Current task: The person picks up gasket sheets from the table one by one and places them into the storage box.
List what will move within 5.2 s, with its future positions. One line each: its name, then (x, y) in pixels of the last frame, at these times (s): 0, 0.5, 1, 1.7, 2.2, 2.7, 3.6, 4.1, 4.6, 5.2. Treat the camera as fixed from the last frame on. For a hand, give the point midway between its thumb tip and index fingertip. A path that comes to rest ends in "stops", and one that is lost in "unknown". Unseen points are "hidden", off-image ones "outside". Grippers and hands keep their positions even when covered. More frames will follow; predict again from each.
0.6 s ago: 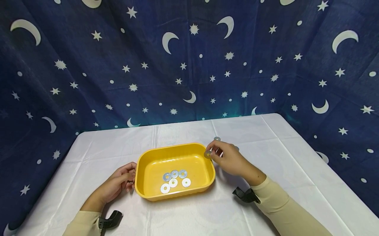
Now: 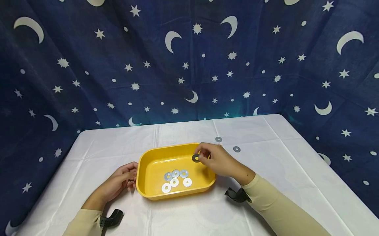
silver metal washer gasket: (196, 158) (185, 161) (182, 163) (184, 164) stops
right hand: (198, 158) (186, 161) (183, 163) (184, 164) (185, 163) (184, 161) (206, 142) (219, 137) (231, 136) (237, 143)

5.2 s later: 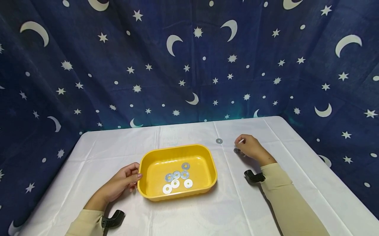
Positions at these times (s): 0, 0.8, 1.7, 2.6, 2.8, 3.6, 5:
silver metal washer gasket: (237, 150) (237, 150) (237, 151) (234, 151) (232, 150) (226, 148) (220, 150)
right hand: (238, 145) (239, 151) (239, 152) (237, 148) (235, 147) (228, 146) (221, 147)

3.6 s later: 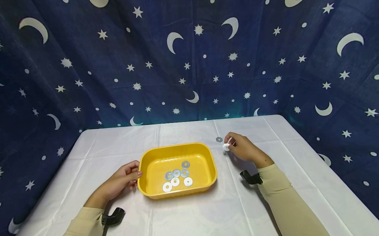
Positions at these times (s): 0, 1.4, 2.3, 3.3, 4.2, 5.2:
silver metal washer gasket: (226, 147) (220, 148) (213, 151) (203, 158) (190, 168) (181, 176)
right hand: (228, 145) (222, 146) (214, 150) (204, 158) (190, 168) (181, 175)

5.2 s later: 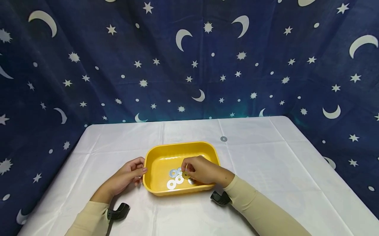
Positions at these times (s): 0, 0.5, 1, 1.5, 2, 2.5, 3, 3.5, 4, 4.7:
right hand: (186, 174) (186, 173) (186, 174) (184, 170) (193, 155) (211, 139) (223, 137) (227, 138) stops

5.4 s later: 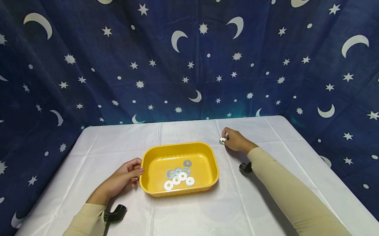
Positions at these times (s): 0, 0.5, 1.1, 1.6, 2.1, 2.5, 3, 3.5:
silver metal washer gasket: (223, 141) (222, 143) (214, 143) (203, 150) (194, 158) (193, 164) (193, 167) (193, 170)
right hand: (225, 141) (225, 142) (216, 142) (204, 150) (194, 159) (194, 163) (193, 167) (194, 169)

